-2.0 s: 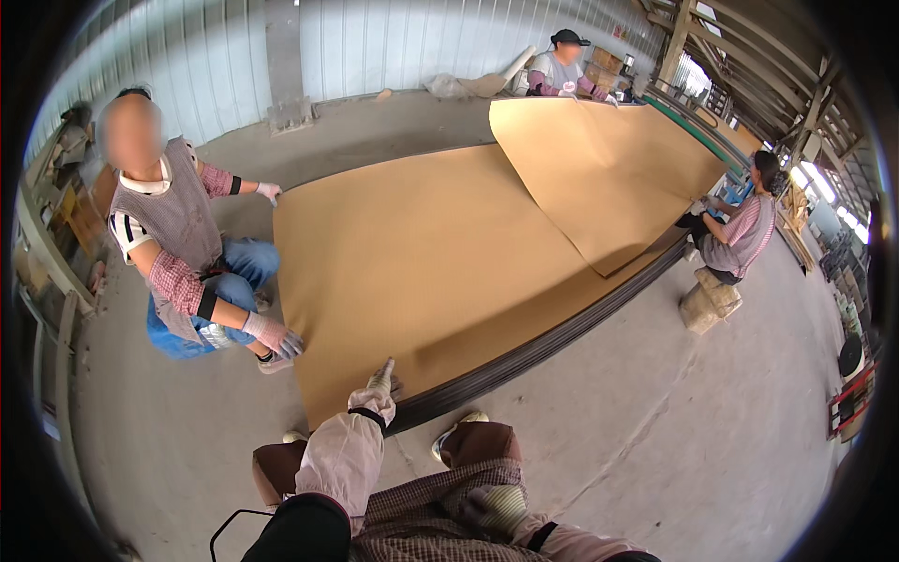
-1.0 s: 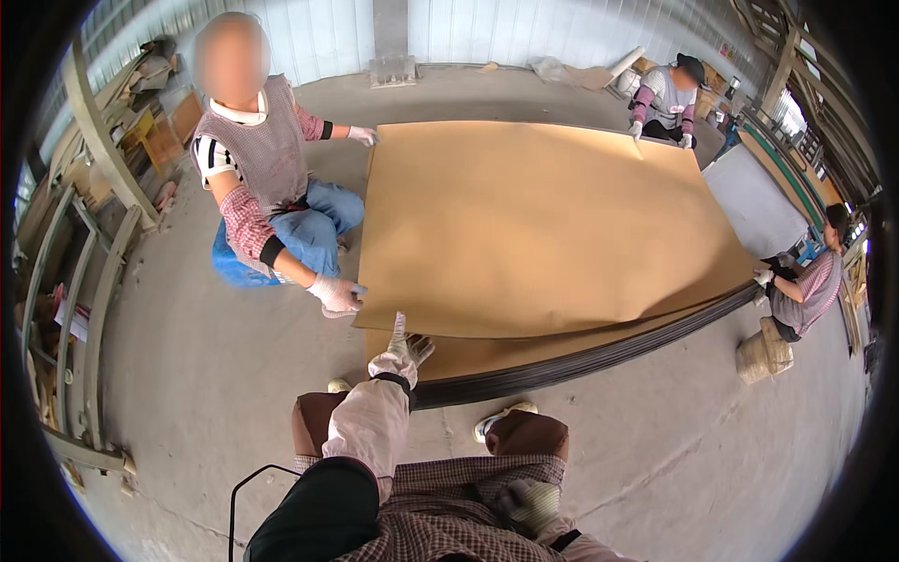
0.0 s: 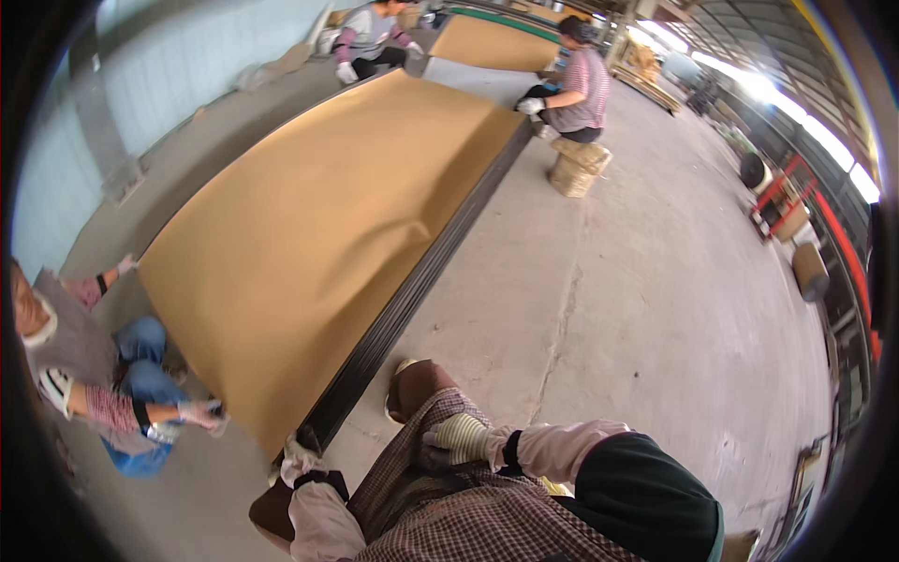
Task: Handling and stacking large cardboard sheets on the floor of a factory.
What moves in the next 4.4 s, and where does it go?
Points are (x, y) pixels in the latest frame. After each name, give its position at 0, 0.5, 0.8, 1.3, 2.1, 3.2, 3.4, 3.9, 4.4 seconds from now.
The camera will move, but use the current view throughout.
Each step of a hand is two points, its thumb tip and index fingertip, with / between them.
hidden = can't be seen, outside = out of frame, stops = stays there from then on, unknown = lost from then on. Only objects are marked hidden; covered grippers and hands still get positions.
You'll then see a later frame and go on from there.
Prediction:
large brown cardboard sheet: (330, 225) (352, 211) (271, 248) stops
left hand: (290, 433)/(297, 429) (281, 432)/(282, 433) (305, 422)/(293, 422) (358, 443)/(325, 422) (355, 442)/(325, 428) (340, 431)/(314, 414) (334, 421)/(314, 406) (317, 437)/(309, 426) (262, 403)/(252, 400)
right hand: (432, 453)/(433, 443) (432, 452)/(429, 441) (445, 459)/(440, 446) (431, 451)/(427, 438) (442, 453)/(438, 440) (449, 455)/(448, 445) (419, 442)/(417, 432) (331, 337)/(329, 330) (371, 280)/(373, 287)

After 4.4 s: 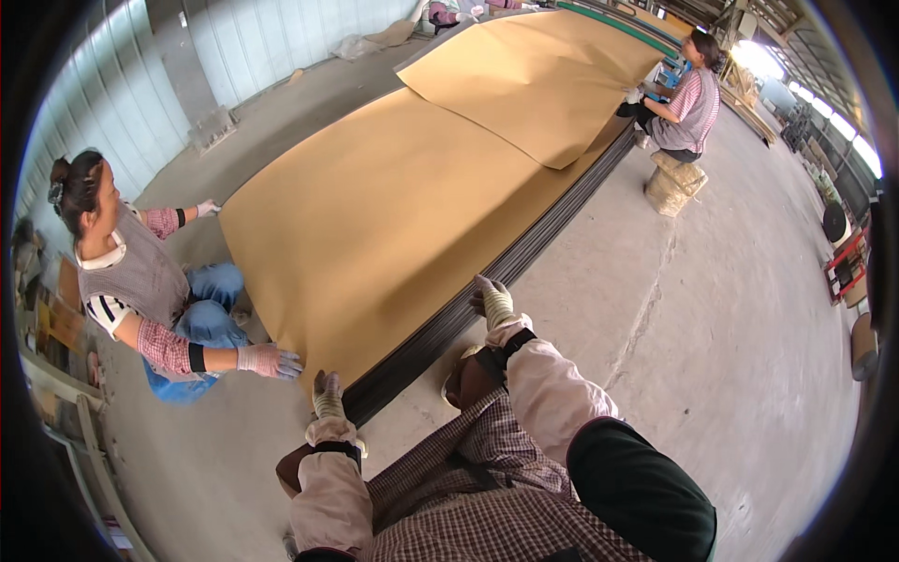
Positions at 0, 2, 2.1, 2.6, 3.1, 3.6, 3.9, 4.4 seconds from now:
large brown cardboard sheet: (534, 81) (337, 233) (310, 255) (270, 290) (310, 269) (351, 260) (371, 252) (422, 257)
left hand: (333, 375)/(321, 369) (319, 392)/(328, 397) (317, 395)/(325, 399) (326, 402)/(329, 408) (341, 415)/(336, 414) (349, 434)/(346, 427) (340, 416)/(317, 410) (385, 429)/(353, 402)
right hand: (477, 275)/(477, 282) (415, 333)/(420, 337) (399, 352)/(404, 352) (374, 386)/(379, 385) (371, 407)/(378, 409) (401, 410)/(409, 413) (425, 405)/(429, 403) (499, 456)/(500, 446)

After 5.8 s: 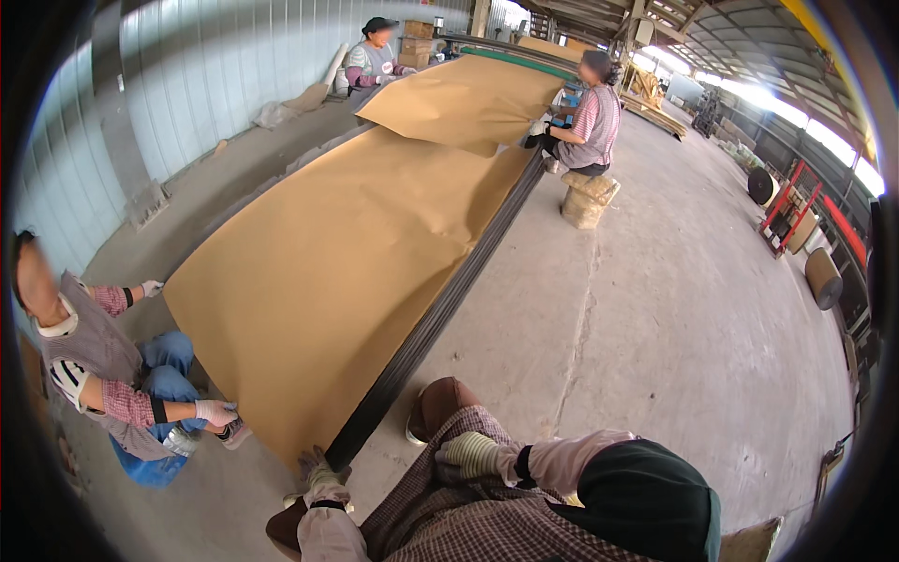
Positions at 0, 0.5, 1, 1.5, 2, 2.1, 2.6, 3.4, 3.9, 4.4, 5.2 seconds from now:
large brown cardboard sheet: (471, 101) (471, 101) (471, 101) (471, 101) (471, 101) (471, 101) (471, 101) (350, 206) (305, 230) (303, 263) (293, 293)
left hand: (353, 470)/(313, 445) (352, 471)/(315, 447) (351, 469)/(316, 446) (350, 471)/(316, 447) (352, 472)/(314, 448) (352, 473)/(315, 449) (354, 474)/(317, 450) (358, 477)/(323, 458) (347, 473)/(316, 459) (297, 454)/(298, 453) (306, 465)/(307, 464)
right hand: (446, 470)/(444, 459) (447, 465)/(444, 456) (448, 329)/(448, 331) (461, 277)/(459, 288) (458, 258)/(455, 270) (449, 258)/(447, 272) (388, 263)/(396, 290) (370, 263)/(373, 270) (347, 340)/(347, 339) (334, 428)/(335, 423) (346, 460)/(353, 464)

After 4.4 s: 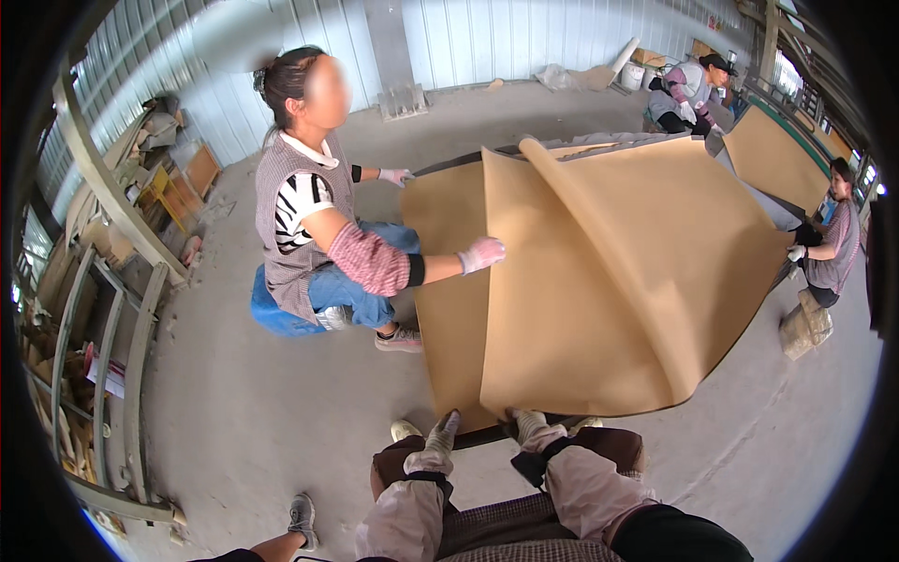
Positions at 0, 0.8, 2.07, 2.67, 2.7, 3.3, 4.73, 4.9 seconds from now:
large brown cardboard sheet: (625, 267) (592, 291) (591, 278) (585, 273) (588, 276) stops
left hand: (458, 413)/(455, 409) (452, 422)/(450, 421) (450, 420)/(450, 423) (445, 427)/(431, 426) (445, 428)/(430, 426) (443, 458)/(438, 434) (446, 424)/(441, 425) (445, 429)/(425, 420)
right hand: (504, 409)/(507, 405) (503, 451)/(503, 456) (606, 467)/(611, 459) (603, 471)/(608, 466) (602, 472)/(607, 467) (603, 470)/(607, 463) (649, 382)/(638, 385) (684, 351)/(660, 349)

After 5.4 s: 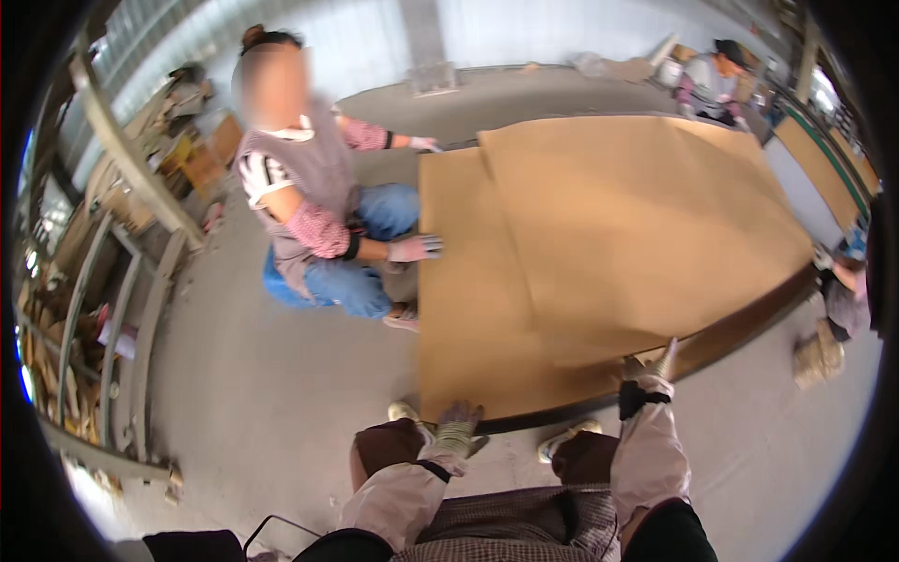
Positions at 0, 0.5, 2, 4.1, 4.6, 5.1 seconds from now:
large brown cardboard sheet: (653, 232) (612, 234) (592, 297) (578, 295) (568, 300) (568, 300)
left hand: (485, 441)/(479, 409) (485, 437)/(476, 407) (424, 395)/(432, 396) (446, 412)/(437, 402) (447, 414)/(429, 405) (454, 406)/(432, 393)
right hand: (672, 343)/(641, 356) (606, 369)/(608, 351) (547, 405)/(544, 414) (568, 505)/(573, 501) (559, 507)/(567, 503) (560, 505)/(569, 501)

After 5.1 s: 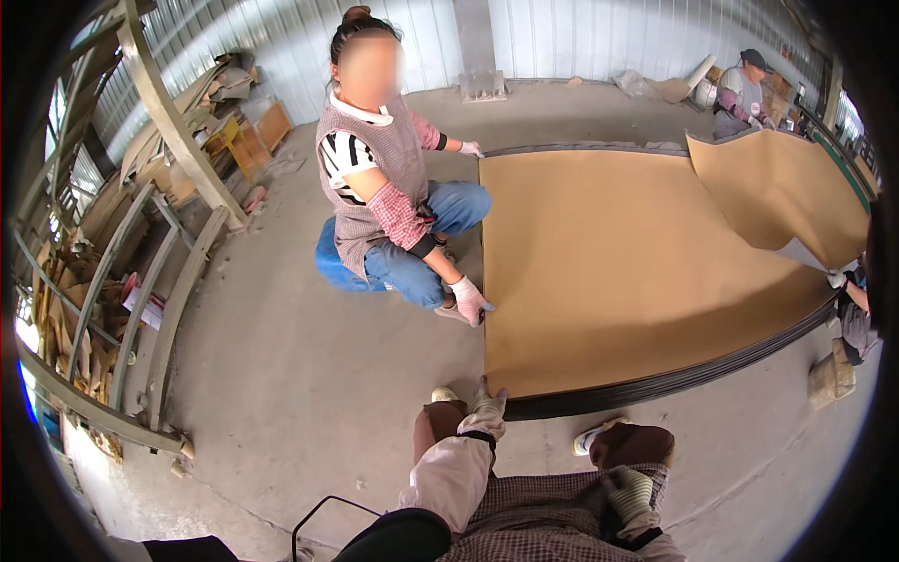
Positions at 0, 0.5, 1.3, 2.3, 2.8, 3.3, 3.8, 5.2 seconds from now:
large brown cardboard sheet: (780, 190) (780, 190) (780, 190) (648, 243) (654, 270) (654, 273) (665, 273) (665, 273)
left hand: (506, 389)/(484, 376) (504, 395)/(478, 379) (526, 429)/(519, 393) (530, 422)/(518, 393) (487, 379)/(485, 379) (496, 398)/(481, 384) (527, 420)/(521, 388) (535, 428)/(529, 394)
right hand: (604, 481)/(611, 478) (603, 478)/(610, 474) (688, 342)/(681, 349) (643, 355)/(643, 356) (630, 400)/(631, 388) (625, 387)/(630, 388) (598, 500)/(603, 494) (594, 493)/(601, 488)

